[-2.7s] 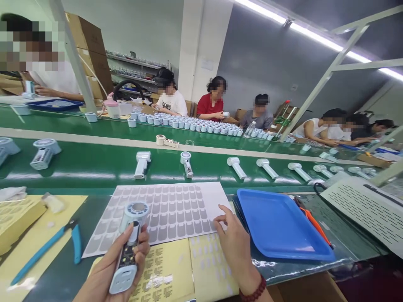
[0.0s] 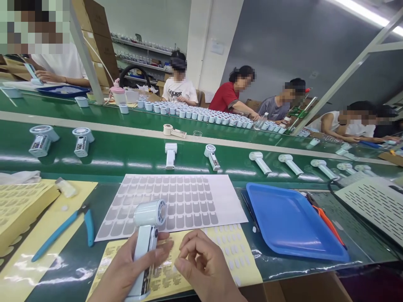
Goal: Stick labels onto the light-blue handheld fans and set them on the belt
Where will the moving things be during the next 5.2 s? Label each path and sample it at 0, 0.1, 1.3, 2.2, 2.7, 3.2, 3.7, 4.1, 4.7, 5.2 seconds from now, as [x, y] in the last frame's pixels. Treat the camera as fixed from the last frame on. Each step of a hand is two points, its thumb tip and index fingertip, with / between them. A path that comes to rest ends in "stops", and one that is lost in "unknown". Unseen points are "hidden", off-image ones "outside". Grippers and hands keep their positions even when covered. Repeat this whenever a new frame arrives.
light-blue handheld fan: [145, 245] [148, 243] [155, 199] [143, 152] stops
light-blue handheld fan: [82, 141] [82, 141] [82, 141] [99, 144] [98, 161] [128, 226] [132, 233] [131, 234] [130, 234] [138, 240]
left hand: [165, 242]/[161, 231] [163, 234]/[160, 226] [162, 209]/[160, 194] [108, 144]/[101, 145] [115, 164]/[130, 170] [147, 209]/[147, 209] [147, 213]/[144, 214] [146, 213]/[142, 216] [146, 214]/[143, 218] [148, 224]/[152, 220]
right hand: [174, 266]/[178, 267] [168, 265]/[172, 265] [185, 196]/[183, 200] unknown

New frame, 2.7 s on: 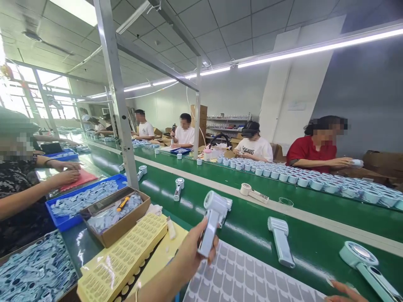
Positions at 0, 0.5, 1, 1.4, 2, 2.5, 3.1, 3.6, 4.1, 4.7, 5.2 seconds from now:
light-blue handheld fan: [211, 222] outside outside outside outside outside outside outside outside outside outside
left hand: [213, 222]/[220, 231] outside outside outside outside outside outside outside outside outside outside

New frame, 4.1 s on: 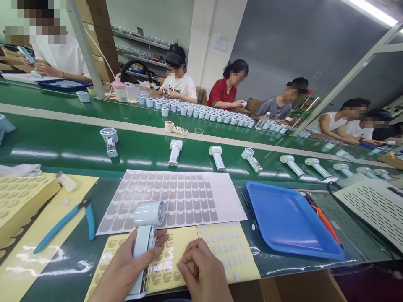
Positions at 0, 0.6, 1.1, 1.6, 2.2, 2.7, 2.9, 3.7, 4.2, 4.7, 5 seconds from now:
light-blue handheld fan: [146, 246] [153, 242] [152, 231] [160, 215] [161, 141] [167, 148] stops
light-blue handheld fan: [110, 141] [110, 141] [110, 141] [110, 141] [110, 141] [127, 137] [135, 135] [135, 235] [128, 244] stops
left hand: [167, 246]/[159, 229] [152, 219]/[159, 219] [150, 214]/[157, 211] [166, 235]/[164, 207] [161, 149]/[160, 150] unknown
right hand: [181, 267]/[181, 273] [158, 270]/[161, 269] [155, 255]/[159, 260] [174, 220]/[174, 228] [214, 191]/[208, 179] [212, 186]/[205, 178] [211, 185]/[207, 177] [142, 269]/[151, 224] [144, 266]/[149, 224] [132, 271]/[161, 208] [173, 225]/[175, 220]

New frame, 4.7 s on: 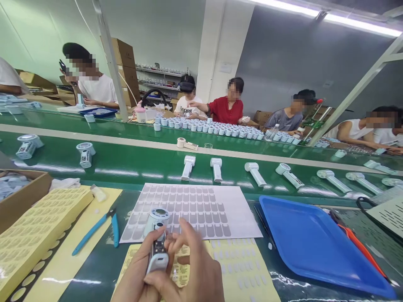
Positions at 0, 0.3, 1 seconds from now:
left hand: [167, 232]/[164, 232] [169, 243]/[168, 238] [173, 243]/[170, 235]
right hand: [152, 278]/[177, 218] [188, 236]/[189, 232] [184, 250]/[187, 252]

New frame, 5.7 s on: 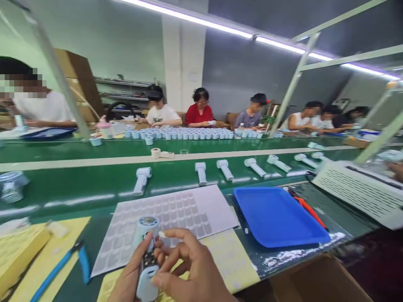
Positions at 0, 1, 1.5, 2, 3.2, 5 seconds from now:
light-blue handheld fan: [147, 258] [143, 260] [143, 259] [133, 271] [146, 251] hidden
light-blue handheld fan: [13, 185] [13, 185] [13, 185] [13, 185] [13, 185] [74, 186]
left hand: [159, 237]/[157, 239] [151, 241]/[150, 244] [149, 242]/[150, 245] [156, 266]/[149, 256] [141, 239]/[145, 231] [92, 187]/[91, 182]
right hand: [148, 290]/[156, 238] [150, 284]/[153, 241] [145, 289]/[151, 239] [173, 265]/[175, 270] [151, 269]/[153, 269] unknown

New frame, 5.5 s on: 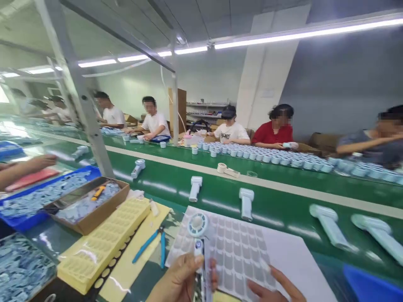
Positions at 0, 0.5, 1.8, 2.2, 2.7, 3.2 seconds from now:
light-blue handheld fan: [200, 252] [204, 284] [202, 293] [202, 295] [219, 283] [218, 271]
left hand: [206, 252]/[210, 256] [206, 257]/[203, 261] [206, 291]/[205, 281] [207, 295]/[206, 286] [209, 262]/[208, 254] [205, 256]/[209, 250]

